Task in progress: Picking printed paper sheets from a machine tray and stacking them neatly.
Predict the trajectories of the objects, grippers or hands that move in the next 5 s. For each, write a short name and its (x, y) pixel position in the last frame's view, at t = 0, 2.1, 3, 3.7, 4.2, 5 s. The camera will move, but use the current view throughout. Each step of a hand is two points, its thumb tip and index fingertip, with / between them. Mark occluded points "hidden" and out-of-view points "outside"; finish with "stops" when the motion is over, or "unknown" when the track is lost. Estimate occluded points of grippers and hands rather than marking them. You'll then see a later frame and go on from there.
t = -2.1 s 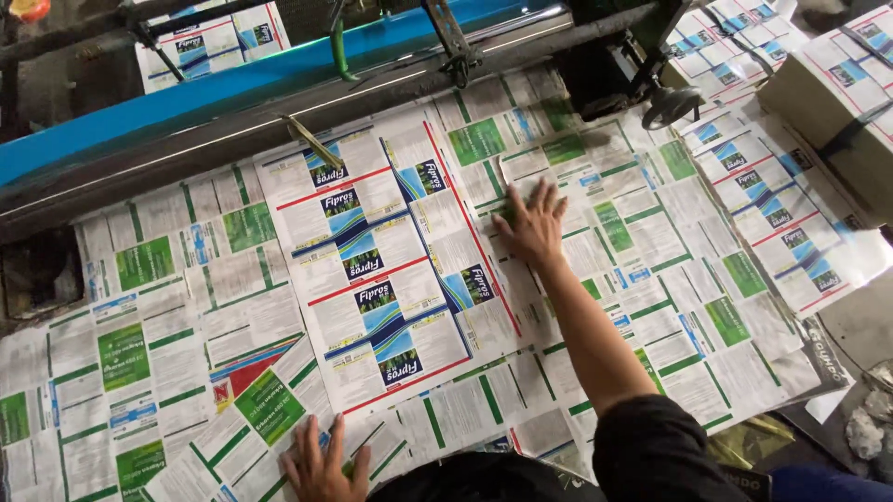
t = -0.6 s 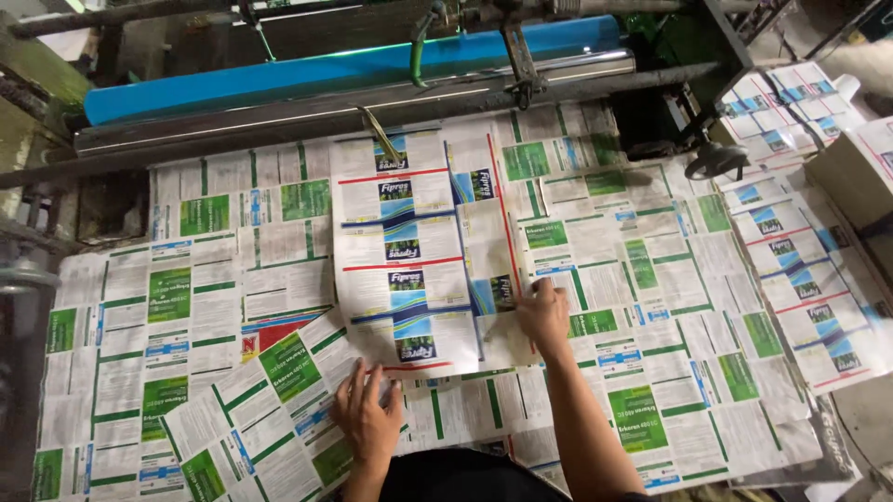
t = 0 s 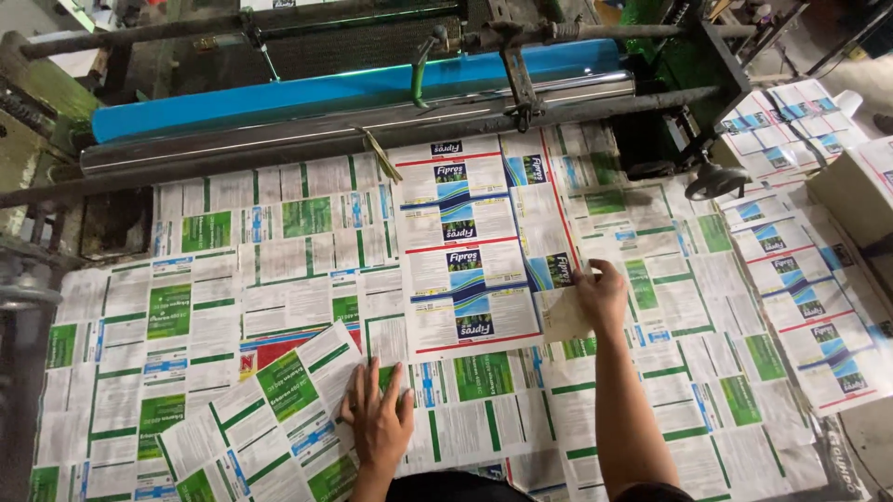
stack of printed Fipros label sheets: (809, 297) (809, 297) (809, 297) (809, 231) (816, 238) (818, 241)
left hand: (410, 394)/(398, 365) outside (671, 324)/(643, 330) (693, 407)/(675, 405) (725, 422)/(707, 423) (717, 410)/(707, 414)
right hand: (575, 271)/(590, 262) (721, 413)/(724, 393) (783, 392)/(778, 381) (784, 369)/(787, 375) (824, 377)/(827, 375) (829, 375)/(824, 374)

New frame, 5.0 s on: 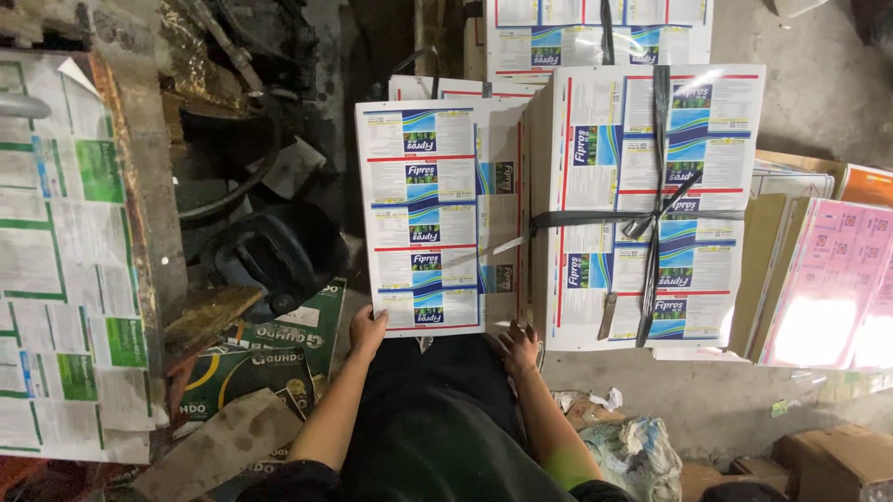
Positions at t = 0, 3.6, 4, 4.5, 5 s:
stack of printed Fipros label sheets: (441, 216) outside outside outside outside
left hand: (385, 309)/(381, 307) outside outside outside outside
right hand: (515, 324)/(524, 319) outside outside outside outside

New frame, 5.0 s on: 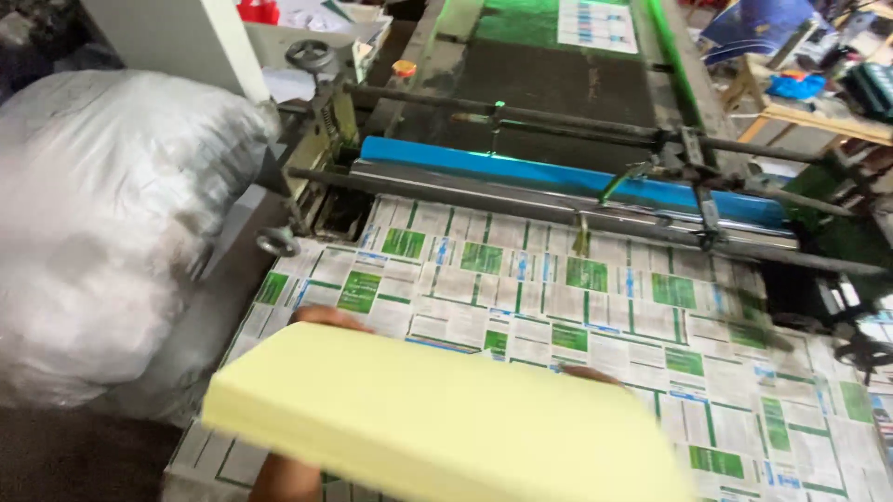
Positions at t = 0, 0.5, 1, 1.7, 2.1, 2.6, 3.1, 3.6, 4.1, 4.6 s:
stack of printed Fipros label sheets: (446, 418) (482, 329) (476, 363) (466, 322) (450, 395) (449, 396) (442, 410) (436, 415) (433, 414) (435, 400)
left hand: (332, 347)/(331, 313) (366, 335)/(347, 310) (366, 335)/(350, 315) (387, 260)/(361, 225) (427, 334)/(401, 301) outside outside/(337, 488) (323, 494)/(318, 471) (327, 460)/(315, 442) (328, 454)/(312, 432)
right hand: (575, 408)/(593, 385) (597, 369)/(628, 343) (570, 358)/(592, 339) (559, 336)/(571, 319) (531, 383)/(545, 373) (533, 386)/(544, 374) (557, 408)/(558, 393) (562, 351)/(547, 363) (535, 384)/(529, 355) (539, 381)/(539, 362)

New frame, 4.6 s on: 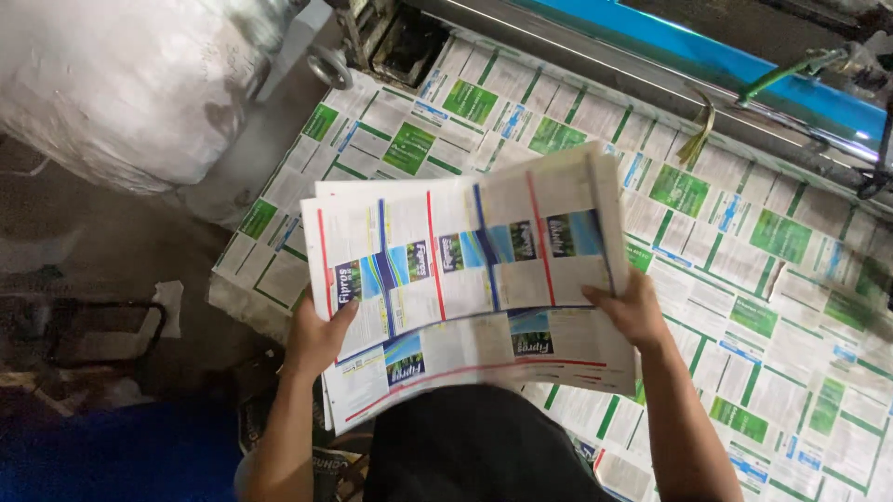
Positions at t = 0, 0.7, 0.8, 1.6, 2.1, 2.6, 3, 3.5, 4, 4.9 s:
stack of printed Fipros label sheets: (467, 283) (472, 204) (472, 201) (473, 202) (475, 200) (443, 278) (444, 277) (439, 282) stops
left hand: (351, 305)/(339, 280) (321, 235)/(285, 203) (316, 228)/(280, 193) (334, 239)/(302, 206) (338, 236)/(310, 214) (346, 314)/(335, 306) (340, 318)/(327, 307) (339, 332)/(333, 325) (331, 334)/(320, 329) (325, 338)/(323, 331)
right hand: (585, 295)/(592, 275) (615, 262)/(660, 230) (630, 253)/(699, 221) (615, 238)/(631, 221) (605, 226)/(646, 201) (558, 242)/(574, 230) (555, 243)/(572, 233) (563, 239)/(573, 235) (562, 239)/(574, 235) (562, 249)/(576, 241)

